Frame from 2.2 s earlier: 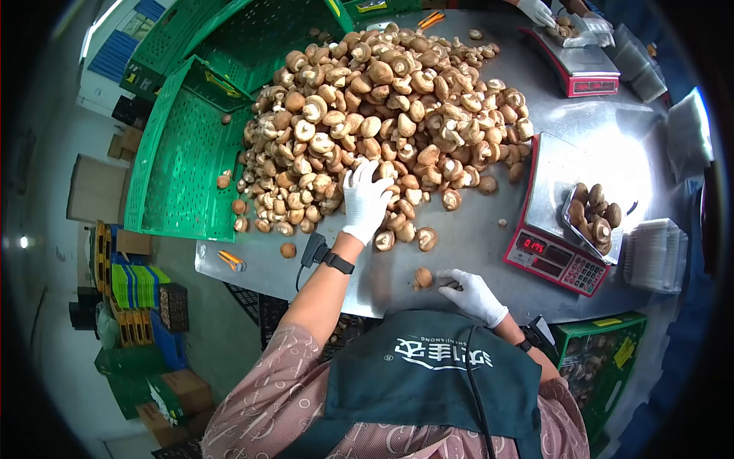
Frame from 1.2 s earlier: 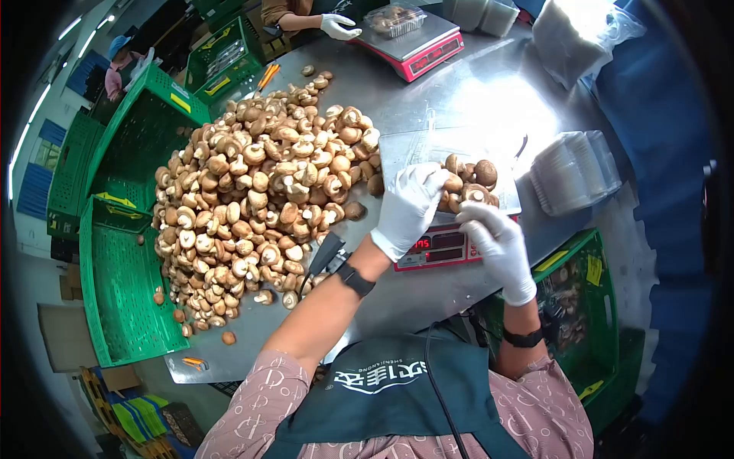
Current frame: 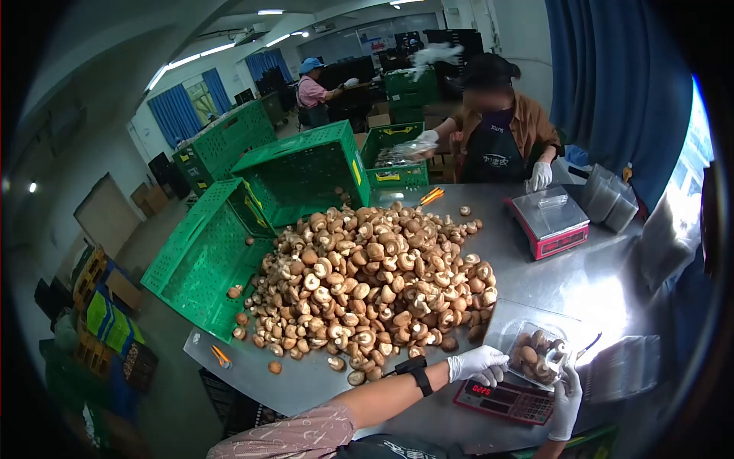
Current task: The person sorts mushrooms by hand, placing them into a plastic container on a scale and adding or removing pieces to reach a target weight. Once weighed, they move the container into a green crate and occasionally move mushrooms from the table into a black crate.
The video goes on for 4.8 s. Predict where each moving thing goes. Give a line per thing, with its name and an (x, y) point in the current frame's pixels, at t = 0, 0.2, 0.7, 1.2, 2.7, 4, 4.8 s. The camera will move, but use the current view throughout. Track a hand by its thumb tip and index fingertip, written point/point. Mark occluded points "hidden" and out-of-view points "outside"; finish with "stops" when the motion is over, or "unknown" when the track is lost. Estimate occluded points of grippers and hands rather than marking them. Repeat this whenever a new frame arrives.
clear plastic clamshell container: (537, 355) (534, 357) (494, 412) (526, 455) hidden hidden hidden
left hand: (508, 357)/(504, 370) (506, 364)/(501, 371) (451, 421)/(447, 425) outside (396, 411)/(403, 412) (375, 370)/(366, 339) (365, 406)/(355, 376)
right hand: (558, 383)/(566, 366) (554, 386)/(567, 368) (512, 445)/(509, 448) outside (622, 362)/(625, 359) (389, 402)/(399, 370) (385, 413)/(384, 382)

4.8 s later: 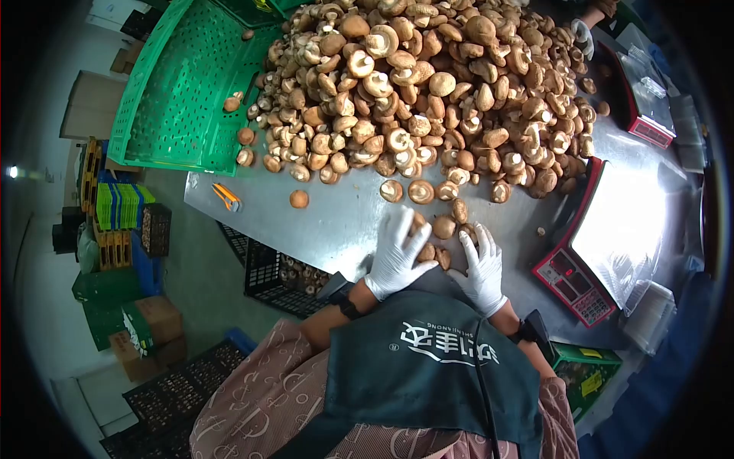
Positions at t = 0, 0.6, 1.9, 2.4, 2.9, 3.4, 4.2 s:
handful of shiitake mushrooms: (443, 235) (428, 224) (649, 272) (626, 249) stops
left hand: (430, 263)/(428, 223) (416, 239)/(389, 199) (667, 281)/(663, 258) (637, 235)/(636, 227) (476, 250)/(481, 246) (447, 203)/(444, 175) (405, 186)/(387, 171)
right hand: (452, 273)/(462, 233) (447, 246)/(448, 194) (639, 288)/(661, 261) (638, 291)/(646, 278) (617, 276)/(626, 263) (627, 265)/(637, 255) (526, 265)/(525, 255)

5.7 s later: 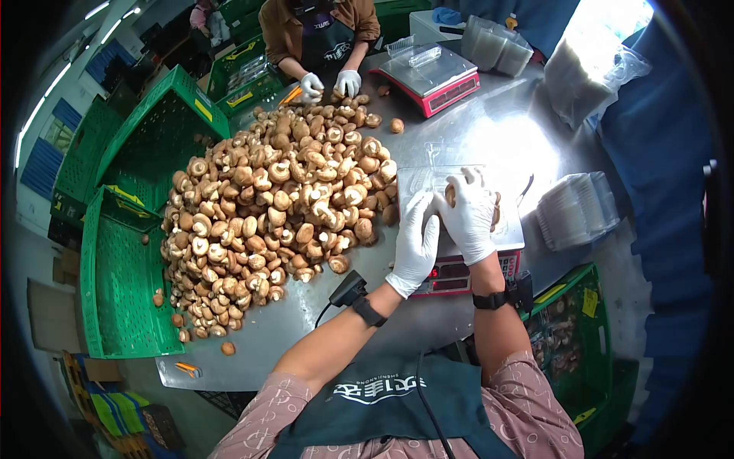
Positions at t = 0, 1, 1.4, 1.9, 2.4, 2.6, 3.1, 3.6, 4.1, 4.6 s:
large brown shiitake mushroom: hidden (476, 184) (455, 176) (285, 327) hidden hidden hidden hidden hidden hidden
left hand: (433, 219)/(428, 194) (458, 167)/(453, 150) (460, 180)/(453, 167) (269, 324)/(276, 319) (251, 387)/(237, 383) (261, 342)/(253, 334) (230, 354)/(218, 348) (230, 382)/(213, 375) (231, 285)/(206, 278) (306, 307)/(277, 289)
right hand: (444, 195)/(455, 182) (514, 185)/(511, 181) (506, 173)/(505, 170) (533, 186)/(531, 177) (502, 212)/(501, 198) (472, 225)/(473, 210) (425, 270)/(427, 254) (375, 275)/(376, 261) (359, 293)/(355, 283) (350, 314)/(343, 307)

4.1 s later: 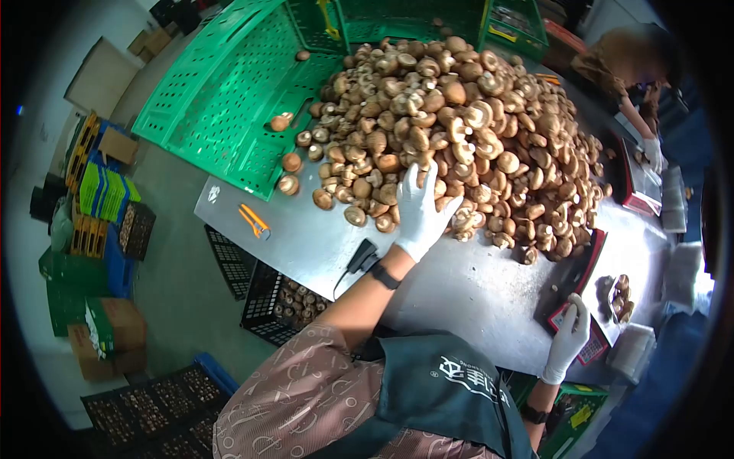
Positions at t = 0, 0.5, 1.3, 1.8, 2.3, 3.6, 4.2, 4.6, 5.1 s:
tan shiitake mushroom: hidden hidden hidden hidden hidden hidden (528, 312) (549, 305) (411, 299)
small shiitake mushroom: hidden hidden hidden hidden hidden hidden (531, 330) (559, 339) (555, 332)
left hand: (455, 198)/(436, 167) (488, 272)/(487, 238) (420, 260)/(398, 235) (442, 262)/(438, 238) (470, 244)/(475, 241) unknown
right hand: (572, 308)/(573, 298) (537, 313)/(537, 304) (515, 327)/(515, 320) (510, 309)/(510, 303) (507, 305)/(506, 299) unknown

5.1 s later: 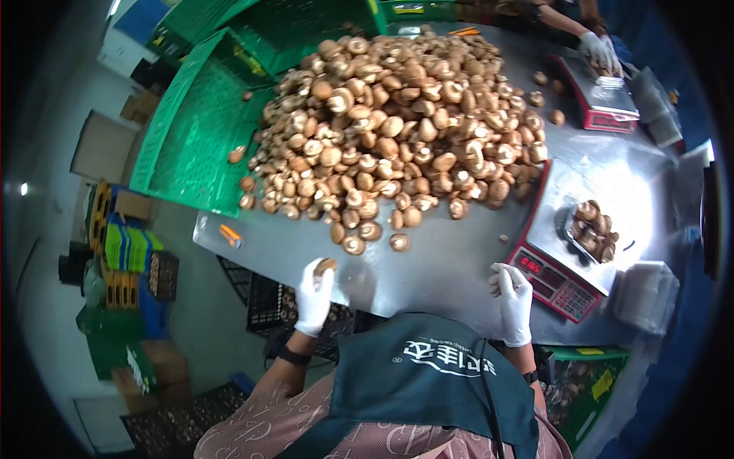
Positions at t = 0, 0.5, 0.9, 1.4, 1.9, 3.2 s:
small shiitake mushroom: (497, 285) (473, 284) (486, 294) (511, 286) (622, 267) hidden
light brown shiitake mushroom: (399, 242) (399, 242) (398, 234) (468, 234) (589, 230) (577, 239)
left hand: (331, 273)/(324, 261) (349, 264)/(345, 249) (396, 239)/(399, 233) (455, 228)/(473, 231) (579, 240)/(599, 224) (559, 218)/(554, 235)
right hand: (502, 270)/(492, 269) (476, 270)/(467, 270) (488, 281)/(482, 278) (516, 279)/(512, 273) (631, 264)/(626, 256) (632, 229)/(637, 214)

